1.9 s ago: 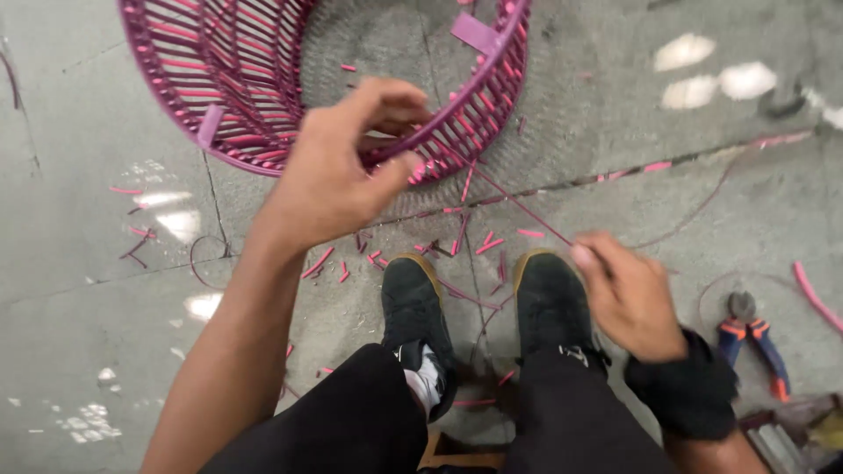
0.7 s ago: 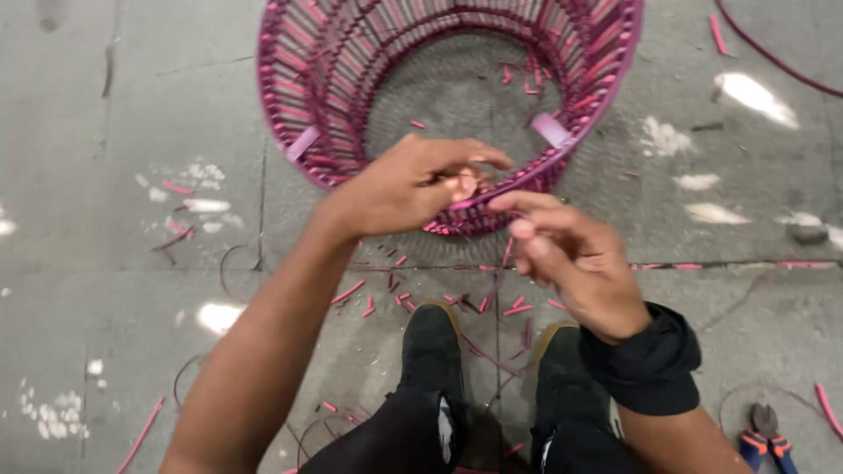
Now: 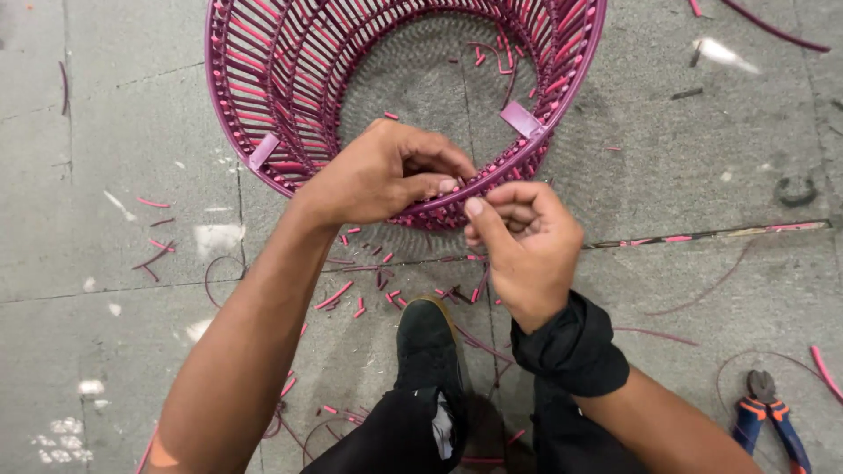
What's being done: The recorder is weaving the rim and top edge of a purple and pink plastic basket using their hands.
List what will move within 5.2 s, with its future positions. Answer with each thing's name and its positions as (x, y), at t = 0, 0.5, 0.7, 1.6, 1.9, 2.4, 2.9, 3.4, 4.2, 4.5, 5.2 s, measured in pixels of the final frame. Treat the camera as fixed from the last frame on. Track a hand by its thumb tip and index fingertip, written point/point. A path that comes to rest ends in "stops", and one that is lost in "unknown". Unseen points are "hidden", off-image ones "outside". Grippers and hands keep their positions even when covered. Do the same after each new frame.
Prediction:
purple and pink woven basket: (402, 92) (401, 79) (403, 77) (411, 64) (405, 68) (409, 75) (410, 76) (416, 85) (405, 90) (401, 94) (403, 97)
purple plastic weaving strand: (469, 211) (465, 208) (468, 225) (500, 235) (480, 201) (477, 221) (494, 214) (478, 209) (491, 192) (490, 191) (494, 185)
left hand: (452, 188)/(471, 176) (453, 178)/(455, 170) (451, 184)/(459, 178) (448, 178)/(465, 161) (466, 185)/(469, 161) (460, 193)/(461, 174) (461, 191)/(465, 164) (463, 197)/(469, 161) (466, 179)/(482, 166) stops
right hand: (477, 204)/(491, 198) (499, 201)/(502, 191) (499, 210)/(502, 201) (538, 289)/(544, 280) (610, 338)/(617, 331) (597, 284)/(544, 265) (604, 342)/(599, 332) (493, 235)/(474, 241) (501, 205)/(509, 197) (504, 202)/(508, 198) (505, 201)/(507, 188)

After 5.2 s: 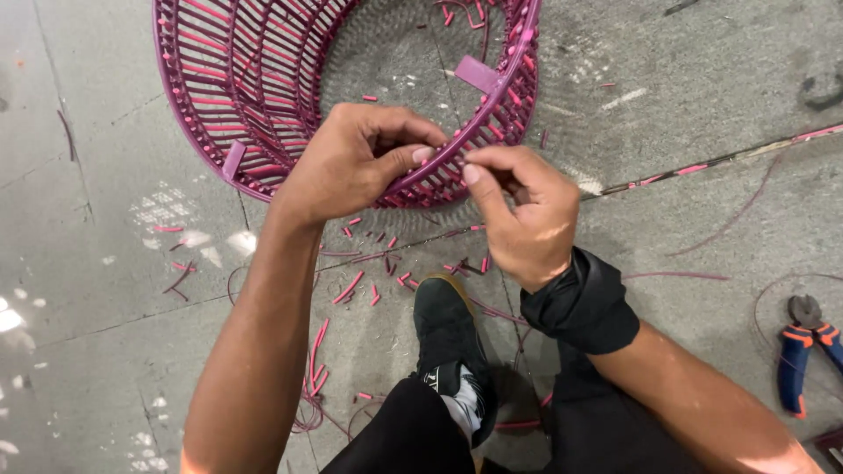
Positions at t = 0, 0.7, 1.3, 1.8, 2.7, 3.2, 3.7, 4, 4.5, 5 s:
purple and pink woven basket: (342, 82) (349, 93) (352, 90) (340, 115) (342, 122) (343, 128) (335, 125) (331, 129) (339, 124) (343, 125)
purple plastic weaving strand: (458, 155) (449, 167) (454, 156) (442, 155) (462, 205) (462, 201) (523, 215) (540, 213) (481, 161) (460, 184)
left hand: (430, 156)/(444, 140) (435, 159)/(451, 143) (433, 161)/(449, 146) (429, 154)/(446, 135) (406, 173)/(443, 159) (406, 154)/(432, 138) (454, 172)/(440, 134) (449, 154)/(433, 136) (443, 161)/(429, 150) (438, 176)/(438, 142)
right hand: (472, 170)/(473, 157) (458, 162)/(476, 165) (467, 155)/(498, 145) (460, 154)/(491, 149) (450, 196)/(461, 166) (470, 179)/(470, 182) (575, 277)/(581, 276) (609, 281)/(625, 289) (521, 186)/(515, 144) (476, 188)/(470, 183)

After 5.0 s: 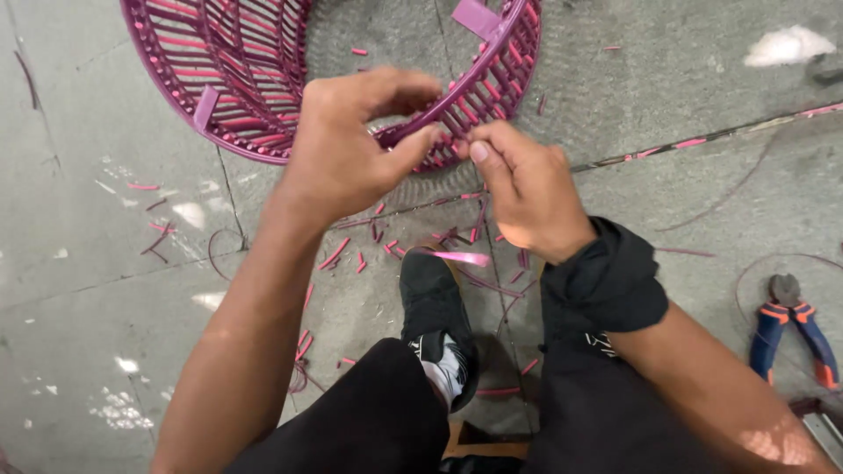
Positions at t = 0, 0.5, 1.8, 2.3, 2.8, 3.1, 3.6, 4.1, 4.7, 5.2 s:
purple and pink woven basket: (332, 66) (346, 67) (351, 69) (340, 69) (322, 72) (329, 59) (330, 65) (328, 68) (325, 65) (338, 62)
purple plastic weaving strand: (461, 142) (457, 158) (447, 180) (437, 183) (535, 174) (570, 190) (467, 146) (445, 138) (448, 170) (456, 154)
left hand: (437, 129)/(438, 90) (415, 115)/(431, 86) (430, 130)/(463, 111) (427, 67)/(455, 123) (412, 87)/(432, 71) (418, 99)/(433, 91) (423, 101)/(442, 92) (427, 110)/(454, 93) (436, 109)/(441, 101) (409, 107)/(441, 111)
right hand: (478, 146)/(472, 142) (485, 194)/(471, 188) (489, 155)/(498, 144) (475, 133)/(477, 134) (600, 232)/(602, 232) (753, 288)/(708, 294) (467, 154)/(479, 119) (455, 125)/(459, 146) (520, 106)/(520, 104) (454, 142)/(475, 115)

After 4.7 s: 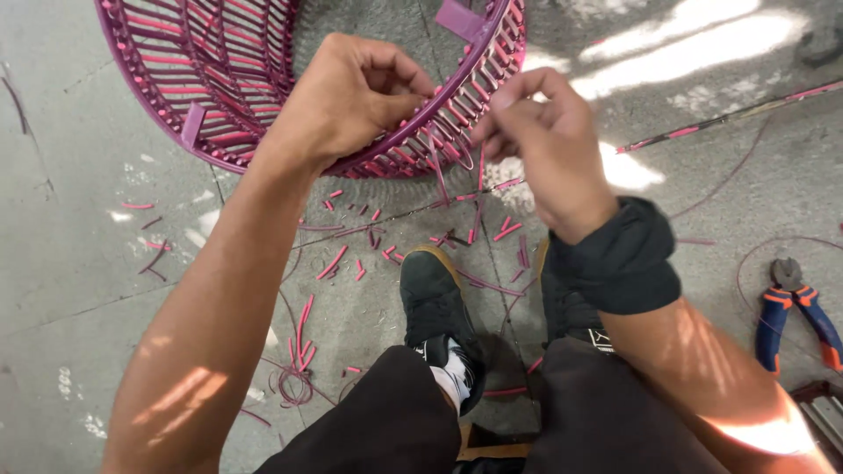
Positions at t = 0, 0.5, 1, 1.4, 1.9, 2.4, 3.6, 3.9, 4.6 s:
purple plastic weaving strand: (440, 165) (446, 147) (498, 152) (529, 197) (467, 132) (456, 137) (468, 162) (467, 139) (514, 144)
left hand: (425, 105)/(429, 97) (397, 103)/(429, 106) (399, 94)/(402, 102) (416, 123)/(418, 71) (410, 97)/(429, 84) (421, 99)/(431, 81) (408, 127)/(446, 109) (390, 102)/(421, 103) (409, 90)/(424, 64)
right hand: (506, 96)/(507, 95) (444, 136)/(463, 108) (553, 194)/(561, 191) (602, 269)/(596, 262) (470, 145)/(466, 122) (458, 113)/(488, 93) (455, 135)/(460, 120) (468, 114)/(470, 106) (579, 224)/(567, 211)

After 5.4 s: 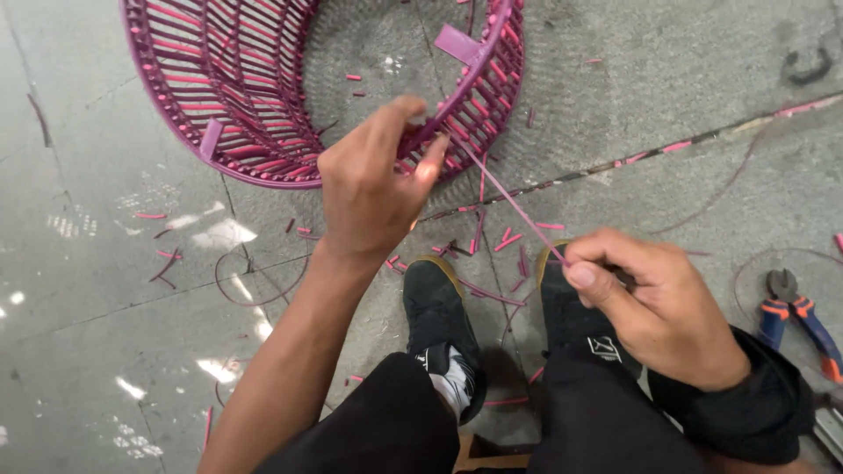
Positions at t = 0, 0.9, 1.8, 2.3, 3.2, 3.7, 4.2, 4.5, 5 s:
purple plastic weaving strand: (511, 200) (466, 161) (437, 179) (444, 179) (510, 137) (511, 171) (511, 183) (510, 185) (489, 155)
left hand: (444, 136)/(423, 107) (404, 161)/(429, 113) (431, 118)/(440, 109) (427, 127)/(433, 121) (455, 143)/(436, 96) (459, 117)/(442, 90) (467, 107)/(448, 86) (445, 139)/(434, 89) (415, 118)/(432, 106)
right hand: (570, 271)/(569, 276) (501, 234)/(497, 224) (499, 107)/(518, 106) (483, 157)/(492, 148) (526, 169)/(523, 165) (568, 214)/(558, 223) (557, 231)/(551, 239) (559, 230)/(553, 238) (523, 171)/(510, 163)

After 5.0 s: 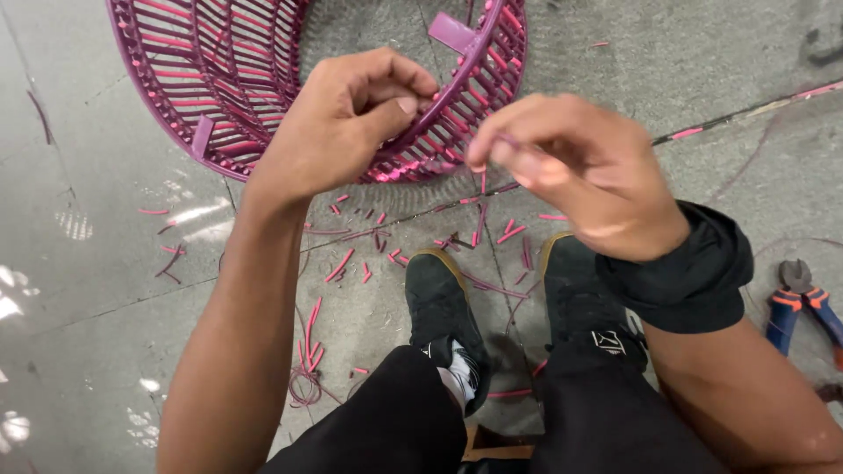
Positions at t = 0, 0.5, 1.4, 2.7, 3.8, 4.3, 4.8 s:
purple and pink woven basket: (316, 72) (315, 72) (316, 77) (301, 68) (307, 86) stops
purple plastic weaving strand: (487, 142) (443, 132) (444, 139) (483, 148) (446, 171) (432, 151) (445, 187)
left hand: (411, 107)/(428, 93) (413, 108)/(433, 95) (424, 102)/(432, 96) (388, 105)/(415, 73) (410, 136)/(427, 129) (418, 138)/(428, 125) (416, 138)/(418, 131)
right hand: (523, 158)/(509, 150) (444, 117)/(477, 86) (451, 118)/(460, 110) (508, 166)/(517, 165) (466, 182)/(453, 165) (441, 151)/(475, 141) (457, 171)/(469, 166)

